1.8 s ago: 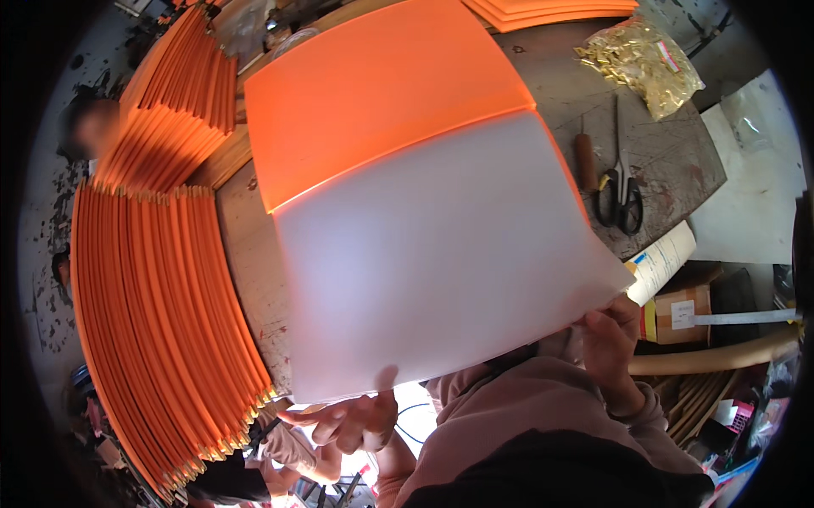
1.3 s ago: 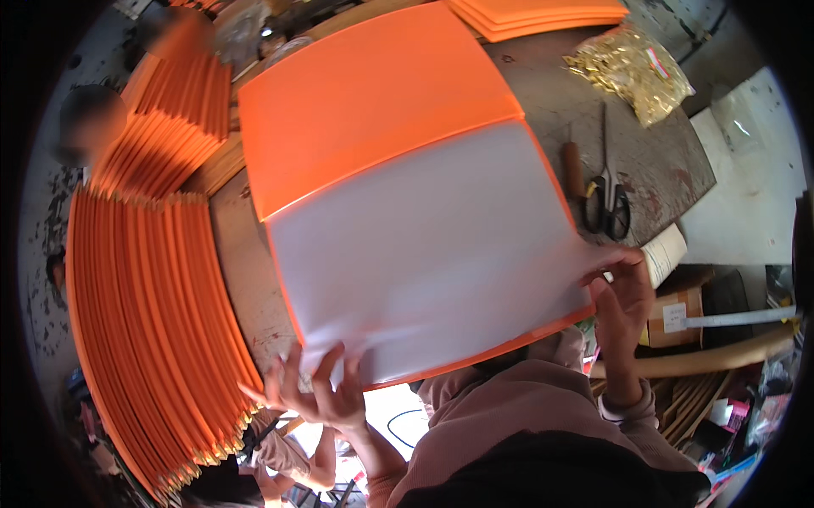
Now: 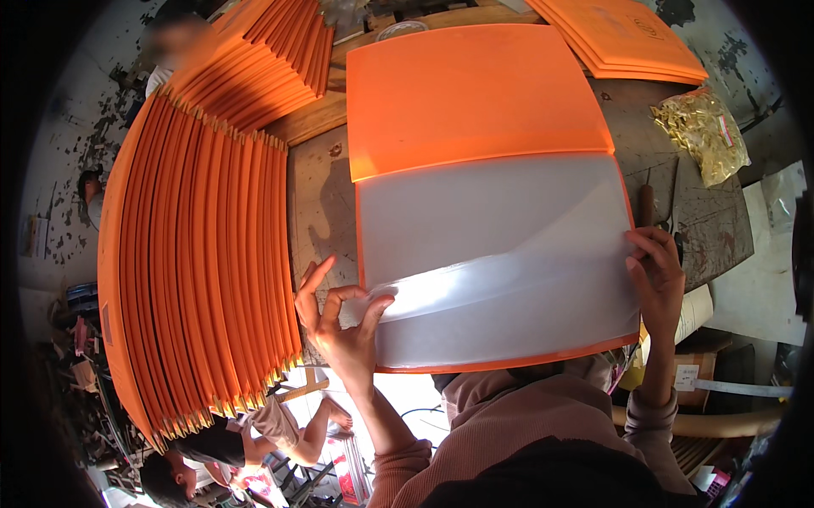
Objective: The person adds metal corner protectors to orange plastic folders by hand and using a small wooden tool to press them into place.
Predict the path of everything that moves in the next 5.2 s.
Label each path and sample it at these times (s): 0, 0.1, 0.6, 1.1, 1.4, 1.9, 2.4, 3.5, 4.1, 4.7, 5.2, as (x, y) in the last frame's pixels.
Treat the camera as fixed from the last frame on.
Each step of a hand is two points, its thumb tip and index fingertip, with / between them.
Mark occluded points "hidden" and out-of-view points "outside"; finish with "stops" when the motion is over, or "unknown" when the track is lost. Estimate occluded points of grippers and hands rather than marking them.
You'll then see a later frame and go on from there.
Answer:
orange plastic folder with clear sleeves: (483, 178) (483, 177) (489, 167) (479, 163) (488, 151) (478, 158) (480, 151) (473, 149) (479, 146) (480, 140) (563, 148)
gold metal corner protector: hidden hidden hidden hidden hidden hidden (675, 64) (683, 12) (670, 2) stops
left hand: (392, 297)/(363, 298) (390, 297)/(361, 298) (295, 213)/(330, 210) (351, 124)/(354, 115) (336, 131)/(342, 110) (327, 160)/(338, 136) (318, 176)/(338, 161) (311, 185)/(330, 164) (308, 184)/(325, 159) (304, 172)/(316, 138) (626, 23)/outside
right hand: (630, 264)/(631, 237) (628, 265)/(629, 236) (675, 167)/(662, 163) (592, 109)/(593, 97) (620, 101)/(616, 91) (666, 133)/(664, 131) (682, 62)/(677, 57) (693, 21)/(691, 13) (678, 11)/outside (670, 8)/outside (676, 14)/outside

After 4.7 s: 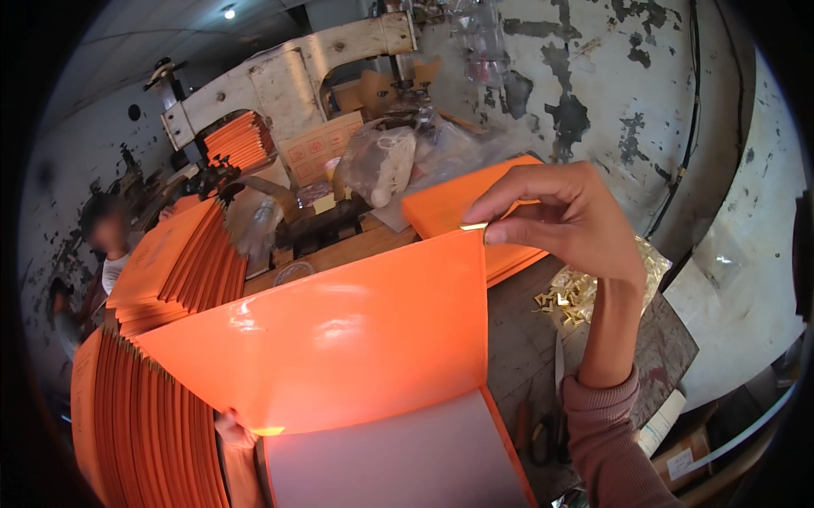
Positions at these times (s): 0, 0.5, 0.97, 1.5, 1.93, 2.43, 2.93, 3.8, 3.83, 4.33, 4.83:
orange plastic folder with clear sleeves: (362, 387) (436, 411) (421, 399) (421, 406) (425, 402) (407, 413) (399, 423) (393, 430) (395, 428) (417, 431) (420, 442)
black-handled scissors with yellow tape: (557, 406) (557, 406) (557, 406) (557, 406) (557, 406) (557, 406) (557, 406) (572, 406) (580, 402) (615, 337) (593, 310)
gold metal corner protector: (477, 227) (476, 235) (487, 249) (495, 256) (500, 264) (485, 245) (491, 255) (494, 250) (495, 250) (502, 250) (508, 261)
left hand: (225, 408)/(234, 378) (410, 315)/(405, 269) (471, 263)/(454, 251) (462, 272)/(445, 262) (465, 270)/(455, 255) (460, 266)/(457, 243) (459, 275)/(454, 252) (468, 267)/(457, 251) (469, 266)/(457, 251) (475, 267)/(464, 250) (482, 269)/(474, 260)
right hand: (490, 232)/(472, 213) (493, 241)/(478, 217) (505, 243)/(491, 234) (519, 248)/(508, 244) (517, 258)/(507, 251) (503, 272)/(489, 237) (487, 296)/(491, 248) (593, 374)/(577, 371) (600, 374)/(585, 369) (618, 385)/(607, 382) (567, 379)/(555, 364)

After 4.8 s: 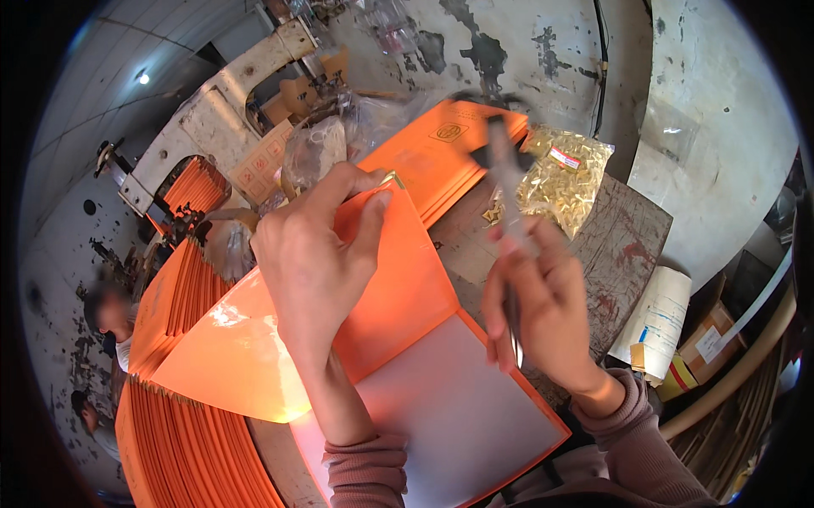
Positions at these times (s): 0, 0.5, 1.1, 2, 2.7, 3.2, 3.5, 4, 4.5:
black-handled scissors with yellow tape: (506, 197) (498, 196) (549, 188) (472, 178) (463, 190) (492, 161) (506, 167) (456, 195) (489, 169)
left hand: (375, 192)/(365, 187) (373, 191)/(364, 186) (376, 195)/(368, 188) (387, 189)/(365, 181) (394, 194)/(368, 183) (387, 197)/(364, 188) (393, 190)/(371, 185) (388, 195)/(366, 189) (387, 194)/(361, 179)
right hand: (495, 261)/(481, 252) (484, 269)/(478, 253) (493, 261)/(483, 242) (490, 259)/(482, 234) (495, 264)/(489, 229) (507, 253)/(480, 230) (514, 260)/(489, 233) (506, 259)/(477, 233) (503, 268)/(488, 230)

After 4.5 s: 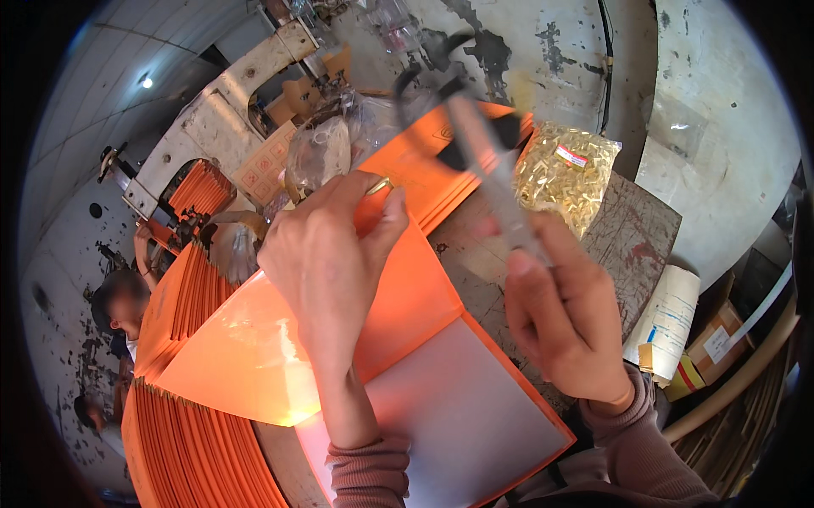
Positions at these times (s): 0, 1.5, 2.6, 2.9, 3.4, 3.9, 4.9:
orange plastic folder with clear sleeves: (388, 356) (365, 372) (364, 377) (349, 388) (325, 410) (322, 418) (318, 424)
black-handled scissors with yellow tape: (491, 171) (532, 281) (535, 282) (535, 282) (535, 282) hidden hidden
gold metal corner protector: (382, 184) (363, 174) (413, 161) (390, 158) (332, 228) hidden hidden
left hand: (386, 198)/(359, 183) (365, 182)/(356, 171) (190, 369)/(177, 363) (170, 366)/(164, 342) (160, 369)/(175, 341) (161, 373)/(176, 352) (164, 373)/(172, 368)
right hand: (506, 276)/(491, 236) (554, 310)/(559, 298) (508, 213)/(503, 210) (508, 196)/(504, 195) (267, 75)/(265, 66) (152, 375)/(149, 374) (155, 372)/(151, 372)

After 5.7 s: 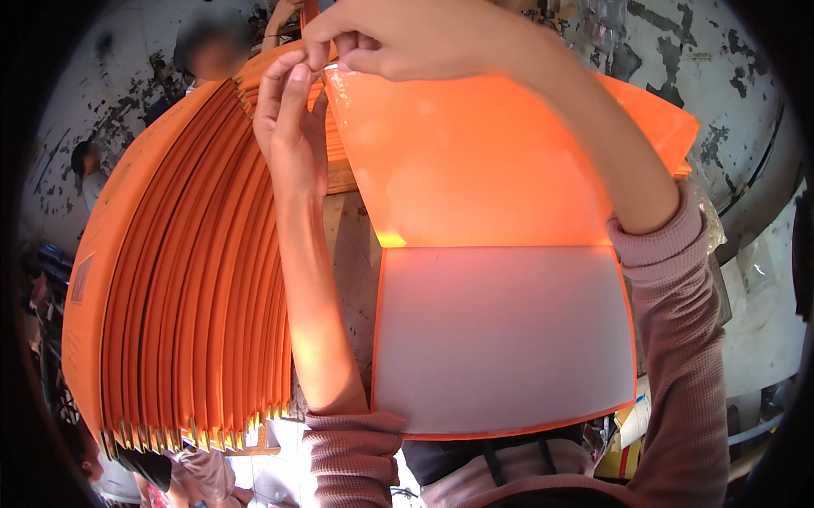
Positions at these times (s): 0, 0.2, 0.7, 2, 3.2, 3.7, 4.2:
orange plastic folder with clear sleeves: (496, 244) (497, 241) (493, 235) (512, 236) (490, 344) (475, 339) (477, 336)
gold metal corner protector: (327, 69) (329, 69) (340, 69) (324, 71) (377, 437) (385, 445) (389, 449)
left hand: (313, 66)/(306, 56) (308, 70)/(309, 58) (320, 74)/(320, 64) (362, 100)/(366, 88) (373, 452)/(359, 432) (386, 449)/(372, 451) (391, 452)/(379, 454)
right hand: (357, 58)/(360, 59) (363, 54)/(371, 55) (378, 68)/(400, 77) (372, 72)/(363, 61) (444, 444)/(426, 429) (414, 449)/(399, 434) (415, 454)/(401, 437)

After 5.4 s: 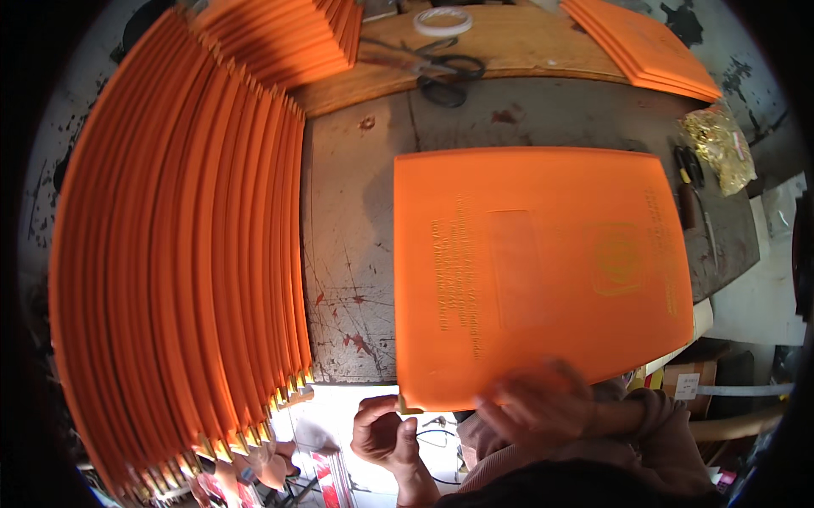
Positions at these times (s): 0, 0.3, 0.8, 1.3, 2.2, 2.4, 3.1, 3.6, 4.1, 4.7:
orange plastic folder with clear sleeves: (541, 269) (596, 275) (594, 142) (572, 114) (639, 222) (620, 267) (592, 264) hidden (538, 219) (560, 227)
gold metal corner protector: (407, 406) (304, 281) (287, 11) (292, 0) (229, 43) (364, 405) (391, 415) hidden hidden hidden
left hand: (412, 421)/(386, 405) (304, 292)/(288, 266) (254, 19)/(273, 9) outside/(279, 13) (155, 97)/(252, 7) (151, 196)/(238, 130) (265, 385)/(284, 368) (517, 293)/(482, 238) (386, 359)/(370, 313) (415, 308)/(400, 276)
right hand: (501, 414)/(484, 397) (576, 274)/(594, 243) outside outside (520, 75)/(538, 45) (526, 360)/(533, 315) (527, 364)/(529, 334) unknown

